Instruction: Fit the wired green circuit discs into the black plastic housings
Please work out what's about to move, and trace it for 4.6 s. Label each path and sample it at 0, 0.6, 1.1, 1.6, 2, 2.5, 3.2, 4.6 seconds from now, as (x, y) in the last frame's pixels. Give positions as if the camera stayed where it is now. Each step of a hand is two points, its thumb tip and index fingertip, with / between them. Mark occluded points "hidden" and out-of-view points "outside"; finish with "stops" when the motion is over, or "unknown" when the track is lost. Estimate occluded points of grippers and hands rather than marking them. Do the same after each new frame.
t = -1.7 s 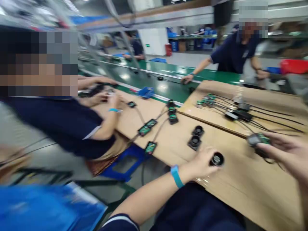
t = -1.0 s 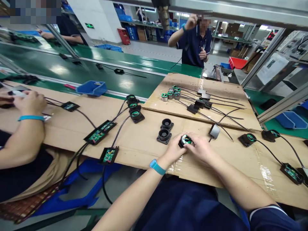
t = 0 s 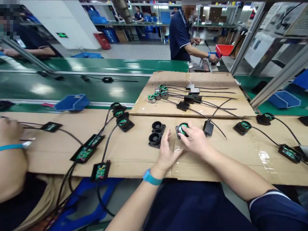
black plastic housing: (181, 132) (183, 136) (229, 134) (227, 126) stops
wired green circuit disc: (183, 128) (182, 134) (229, 132) (229, 123) stops
black plastic housing: (155, 139) (155, 139) (155, 139) (156, 138) (158, 139) (164, 144) (167, 148) (166, 149)
wired green circuit disc: hidden hidden hidden hidden (148, 96) (164, 121) (169, 148) (164, 146)
left hand: (183, 148)/(168, 132) (183, 139)/(183, 134) (232, 138)/(232, 133) (167, 140)/(155, 127) (158, 140)/(150, 129) (166, 146)/(158, 133) (168, 151)/(166, 142) (169, 151)/(165, 140)
right hand: (178, 137)/(178, 132) (216, 147)/(213, 146) unknown

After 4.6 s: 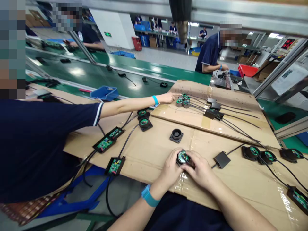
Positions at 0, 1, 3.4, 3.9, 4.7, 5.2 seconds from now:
black plastic housing: (181, 159) (188, 152) (239, 153) stops
wired green circuit disc: (183, 157) (190, 151) (242, 150) stops
wired green circuit disc: hidden hidden hidden hidden (180, 98) (194, 103)
left hand: (183, 162)/(183, 149) (187, 171)/(174, 145) (166, 168)/(167, 162) (167, 168)/(167, 159) (182, 138)/(176, 130) (176, 134)/(172, 127)
right hand: (184, 165)/(184, 153) (188, 155)/(186, 147) unknown

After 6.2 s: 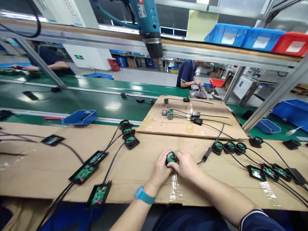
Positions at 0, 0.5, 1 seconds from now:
black plastic housing: (170, 160) (173, 147) (169, 153)
wired green circuit disc: (171, 157) (175, 144) (170, 150)
left hand: (170, 162)/(172, 152) (165, 164)/(158, 147) (153, 162)/(154, 148)
right hand: (170, 164)/(171, 155) (172, 152)/(172, 148) (167, 155)/(169, 152)

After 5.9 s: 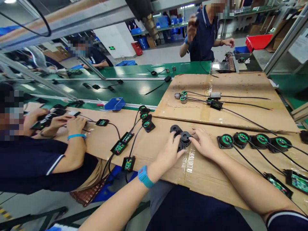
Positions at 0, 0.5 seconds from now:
left hand: (183, 150)/(182, 138) (178, 153)/(178, 148)
right hand: (190, 138)/(190, 135) (184, 140)/(184, 138)

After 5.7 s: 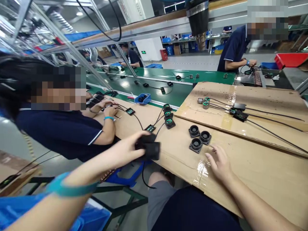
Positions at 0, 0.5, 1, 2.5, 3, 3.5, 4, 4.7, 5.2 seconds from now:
black plastic housing: hidden (177, 142) (172, 142) (182, 147) (182, 147) (182, 147) (181, 147) (214, 159) (217, 155)
wired green circuit disc: (206, 104) (206, 104) (206, 104) (206, 104) (206, 104) (206, 104) (206, 102) (247, 171) (247, 167)
right hand: (207, 154)/(209, 145) (196, 151)/(196, 141) (187, 146)/(187, 137) unknown

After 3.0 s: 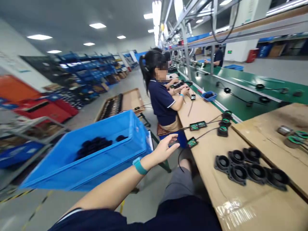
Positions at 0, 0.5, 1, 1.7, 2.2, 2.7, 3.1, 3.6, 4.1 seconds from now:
black plastic housing: (222, 163) (222, 163) (218, 163) (257, 215) (267, 216) (264, 213) (263, 212) outside outside
wired green circuit disc: (293, 141) (293, 141) (284, 137) outside outside outside (270, 216) outside outside
left hand: (179, 144)/(179, 136) (203, 170)/(204, 154) (219, 169)/(217, 152) outside/(259, 205) outside/(273, 196) (267, 225)/(275, 211) (260, 215)/(272, 209) (259, 229)/(266, 204) (239, 190)/(244, 181)

